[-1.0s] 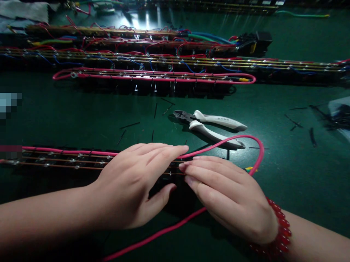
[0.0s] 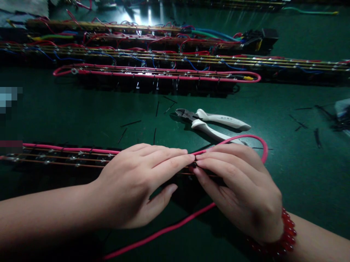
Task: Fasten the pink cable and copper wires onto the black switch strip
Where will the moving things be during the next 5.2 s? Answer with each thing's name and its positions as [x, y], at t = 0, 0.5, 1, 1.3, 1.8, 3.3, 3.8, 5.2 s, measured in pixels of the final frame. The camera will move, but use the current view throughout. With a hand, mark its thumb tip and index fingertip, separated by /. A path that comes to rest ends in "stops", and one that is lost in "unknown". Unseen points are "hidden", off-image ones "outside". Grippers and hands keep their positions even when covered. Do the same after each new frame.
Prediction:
left hand: [173, 182]/[192, 160] [173, 182]/[192, 159] [172, 182]/[193, 160] [173, 185]/[194, 162] [173, 186]/[195, 169] [171, 180]/[194, 164] [173, 175]/[192, 163] [171, 176]/[188, 161]

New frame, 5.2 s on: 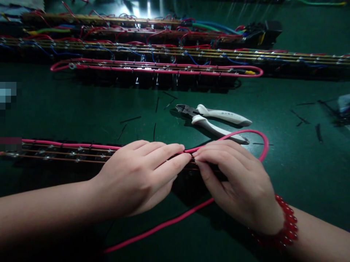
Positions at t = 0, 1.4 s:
right hand: [199, 160]/[196, 162] [209, 161]/[206, 164]

